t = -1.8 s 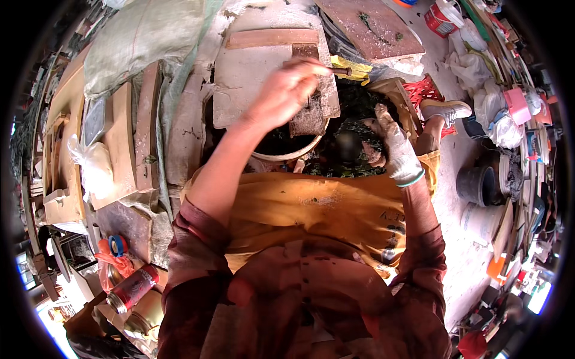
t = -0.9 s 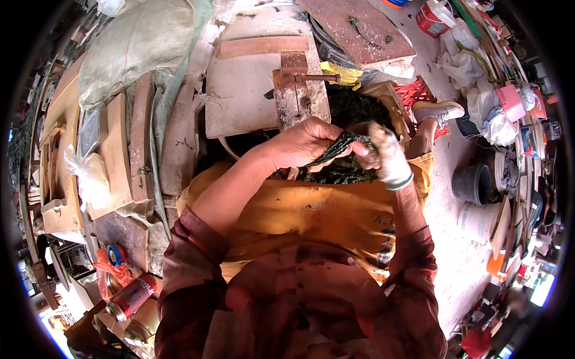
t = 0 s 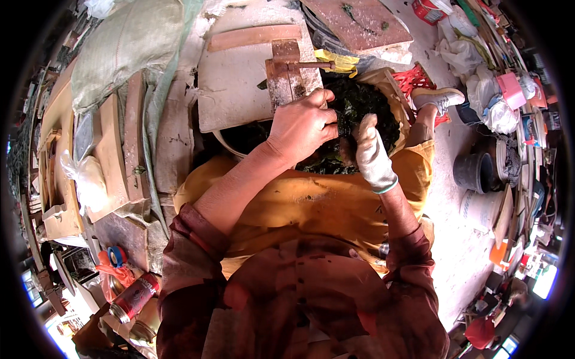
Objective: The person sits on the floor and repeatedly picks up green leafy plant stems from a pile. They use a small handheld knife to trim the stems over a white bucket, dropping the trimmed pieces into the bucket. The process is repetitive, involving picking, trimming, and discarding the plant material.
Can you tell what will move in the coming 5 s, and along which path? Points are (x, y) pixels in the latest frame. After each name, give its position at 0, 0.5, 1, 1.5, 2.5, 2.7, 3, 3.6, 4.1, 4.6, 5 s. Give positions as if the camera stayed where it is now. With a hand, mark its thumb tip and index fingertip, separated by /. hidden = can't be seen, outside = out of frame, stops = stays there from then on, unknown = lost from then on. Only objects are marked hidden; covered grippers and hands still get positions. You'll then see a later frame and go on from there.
dark green seaweed strip: (342, 128) (335, 123) (332, 124) (302, 80) (302, 105) (298, 124) (309, 103) (305, 91) (316, 123) (286, 135) (313, 125)
left hand: (330, 127)/(326, 125) (326, 108)/(325, 108) (318, 126)/(314, 113) (277, 86)/(273, 82) (293, 89)/(295, 90) (302, 82)/(306, 88) (289, 95)/(282, 94) (284, 87)/(277, 90) (265, 77)/(255, 91) (291, 81)/(292, 90) (303, 88)/(298, 87)
right hand: (356, 127)/(345, 122) (359, 120)/(345, 137) (341, 131)/(336, 134) (319, 88)/(323, 83) (314, 109)/(307, 111) (314, 112)/(305, 100) (331, 99)/(324, 94) (321, 88)/(324, 105) (329, 128)/(322, 126) (320, 108)/(289, 124) (345, 116)/(321, 126)

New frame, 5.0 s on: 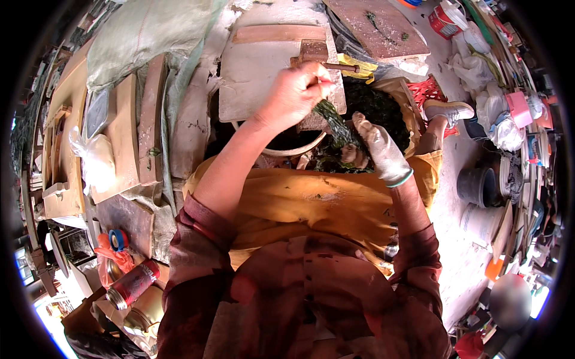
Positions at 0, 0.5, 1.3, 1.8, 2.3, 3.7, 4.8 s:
dark green seaweed strip: (337, 124) (350, 140) (366, 147) (359, 133) (357, 131) (344, 111) (356, 124)
left hand: (330, 87)/(326, 86) (360, 111)/(346, 128) (362, 162)/(370, 168) (349, 132)/(343, 126) (347, 127)/(343, 122) (297, 99)/(288, 91) (338, 124)/(331, 121)
right hand: (369, 118)/(342, 126) (367, 124)/(356, 135) (381, 122)/(370, 117) (372, 129)/(341, 136) (392, 119)/(357, 119) (351, 116)/(349, 118) (376, 118)/(355, 119)

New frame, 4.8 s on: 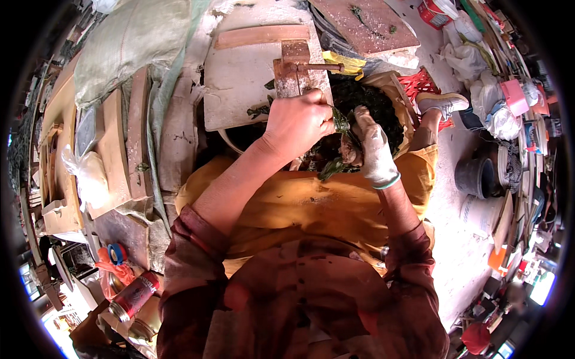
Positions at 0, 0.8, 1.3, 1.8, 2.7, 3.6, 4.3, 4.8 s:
dark green seaweed strip: (342, 126) (342, 128) (306, 86) (313, 92) (322, 122) (323, 135) (336, 129) (341, 121)
left hand: (324, 126)/(317, 124) (331, 128)/(337, 99) (282, 89)/(277, 89) (284, 97)/(279, 103) (311, 90)/(317, 91) (318, 135)/(312, 130) (329, 127)/(323, 123) (334, 120)/(330, 116)
right hand: (363, 118)/(342, 119) (350, 125)/(341, 125) (324, 91)/(326, 92) (329, 96)/(333, 98) (344, 139)/(334, 136) (328, 136)/(313, 134) (372, 121)/(346, 139) (347, 123)/(347, 149)

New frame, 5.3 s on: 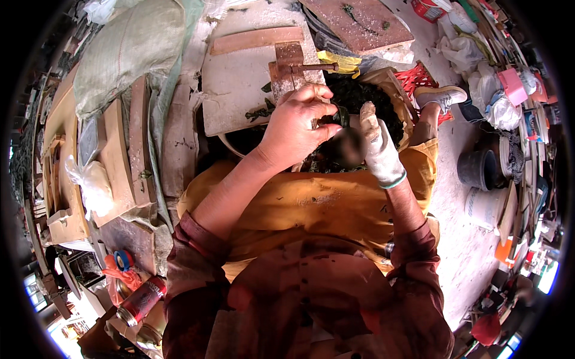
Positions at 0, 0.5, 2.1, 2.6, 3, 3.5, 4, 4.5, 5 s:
dark green seaweed strip: (342, 118) (338, 136) (353, 160) (332, 159) (339, 145) (354, 152) (345, 150) (346, 129) (336, 124)
left hand: (334, 129)/(330, 115) (333, 123)/(322, 118) (343, 151)/(335, 149) (349, 118)/(343, 142) (337, 111)/(331, 128) (337, 158)/(348, 162) (340, 144)/(335, 135) (334, 135)/(331, 129) (325, 109)/(320, 102)
right hand: (364, 113)/(350, 130) (361, 123)/(337, 124) (335, 141)/(332, 132) (363, 159)/(349, 158) (366, 152)/(353, 148) (384, 117)/(362, 115) (343, 139)/(320, 148) (377, 124)/(352, 148) (356, 135)/(347, 138)

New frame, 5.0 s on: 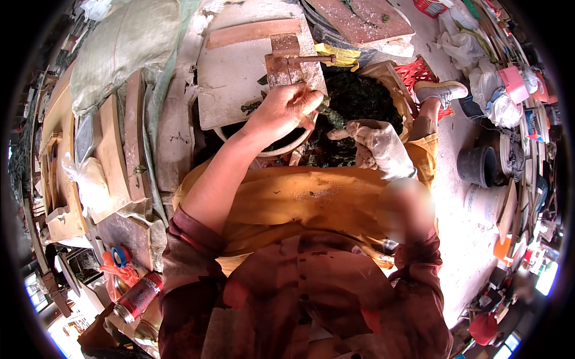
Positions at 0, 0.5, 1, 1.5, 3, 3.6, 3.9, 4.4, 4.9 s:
dark green seaweed strip: (333, 118) (326, 118) (297, 78) (337, 98) hidden hidden hidden hidden hidden
broad green seaweed strip: hidden hidden hidden hidden hidden hidden hidden (350, 100) (413, 50)
small bunch of knotted seaweed pieces: (252, 106) (252, 106) hidden hidden (264, 110) hidden hidden hidden hidden
left hand: (321, 102)/(317, 95) (308, 115)/(302, 107) (275, 83)/(268, 81) (296, 77)/(291, 98) (253, 117)/(250, 111) (265, 147)/(255, 132) (283, 176)/(273, 176) (311, 193)/(306, 181) (323, 170)/(314, 163)
right hand: (354, 128)/(345, 131) (345, 125)/(338, 130) (313, 82)/(317, 82) (347, 99)/(331, 112) (368, 152)/(352, 152) (362, 119)/(358, 120) (333, 109)/(338, 104) (357, 90)/(350, 92) (474, 46)/(459, 27)

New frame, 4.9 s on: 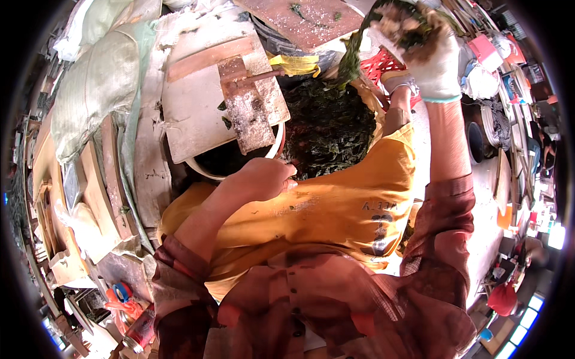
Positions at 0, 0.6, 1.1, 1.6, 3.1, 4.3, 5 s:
broad green seaweed strip: (359, 43) (335, 137) (345, 81) (349, 142) (308, 131) (322, 135) (343, 127)
left hand: (293, 184)/(284, 179) (308, 140)/(300, 140) (335, 142)/(329, 115) (293, 137)/(292, 126) (288, 123)/(289, 116) (310, 135)/(282, 148) (332, 100)/(324, 92)
right hand: (424, 21)/(404, 5) (351, 133)/(346, 133) (457, 87)/(451, 30) (396, 101)/(391, 102) (302, 165)/(309, 160) (319, 168)/(316, 164) (382, 134)/(358, 119)

